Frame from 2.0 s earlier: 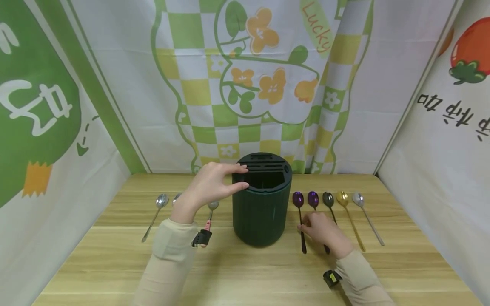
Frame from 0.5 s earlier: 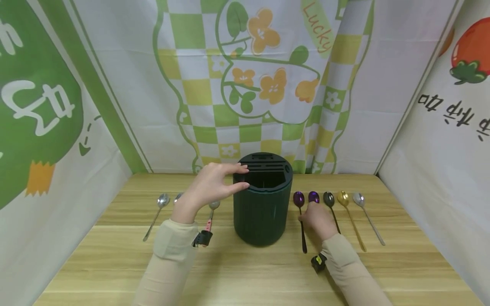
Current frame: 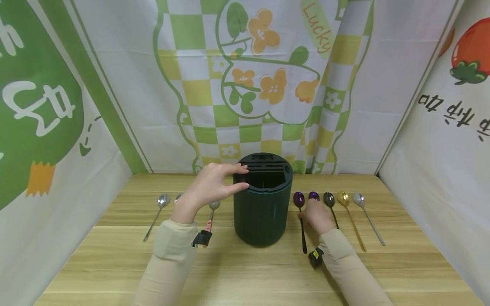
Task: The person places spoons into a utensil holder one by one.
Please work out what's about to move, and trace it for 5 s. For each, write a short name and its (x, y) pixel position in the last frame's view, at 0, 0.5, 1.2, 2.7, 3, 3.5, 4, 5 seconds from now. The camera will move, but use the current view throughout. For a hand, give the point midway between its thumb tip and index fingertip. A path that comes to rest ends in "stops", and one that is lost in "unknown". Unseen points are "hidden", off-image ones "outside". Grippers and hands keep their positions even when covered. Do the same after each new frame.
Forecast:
purple metal spoon: (302, 218) (302, 218) (302, 218) (301, 220) (301, 220) (301, 219) (302, 217) (305, 197)
right hand: (295, 215) (296, 214) (295, 215) (294, 216) (294, 217) (294, 216) (296, 211) (297, 190)

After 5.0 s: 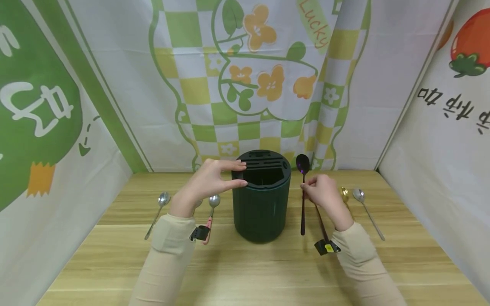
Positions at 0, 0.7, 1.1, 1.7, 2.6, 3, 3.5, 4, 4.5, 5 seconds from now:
purple metal spoon: (303, 193) (306, 176) (307, 169) (308, 157) (307, 138) (303, 132) (294, 136) (288, 144) (286, 151) (284, 156)
right hand: (295, 186) (298, 168) (299, 160) (300, 149) (301, 131) (296, 127) (287, 131) (282, 136) (280, 143) (277, 149)

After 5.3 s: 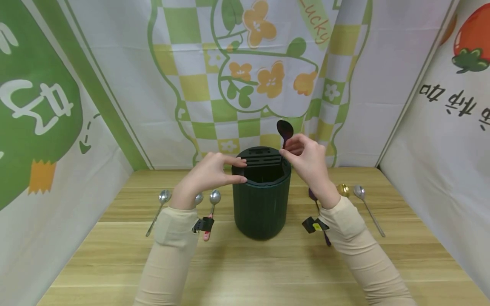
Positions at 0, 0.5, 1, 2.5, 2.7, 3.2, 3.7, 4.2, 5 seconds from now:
purple metal spoon: (283, 156) (283, 157) (283, 160) (260, 175) stops
right hand: (275, 148) (275, 149) (275, 154) (294, 168) (297, 173) (303, 183) (308, 192) (310, 200) (311, 207)

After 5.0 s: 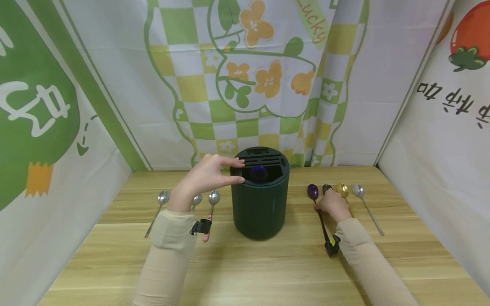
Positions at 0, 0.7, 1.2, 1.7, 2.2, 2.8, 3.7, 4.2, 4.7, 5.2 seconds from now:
purple metal spoon: (319, 212) (319, 213) (319, 213) (319, 212) (319, 210) (319, 208) (316, 200) (315, 195) (313, 188) (311, 183)
right hand: (310, 207) (310, 207) (312, 204) (313, 203) (311, 204) (311, 199) (305, 190) (304, 185) (303, 179) (302, 174)

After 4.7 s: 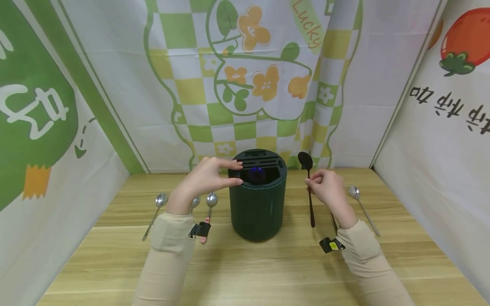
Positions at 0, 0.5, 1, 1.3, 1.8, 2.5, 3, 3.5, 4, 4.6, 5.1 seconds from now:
purple metal spoon: (310, 189) (308, 184) (308, 177) (309, 172) (308, 164) (308, 150) (304, 141) (296, 139) (289, 143) (283, 150) (279, 156)
right hand: (300, 180) (299, 176) (300, 169) (301, 164) (300, 157) (300, 144) (297, 135) (290, 131) (282, 135) (277, 142) (272, 148)

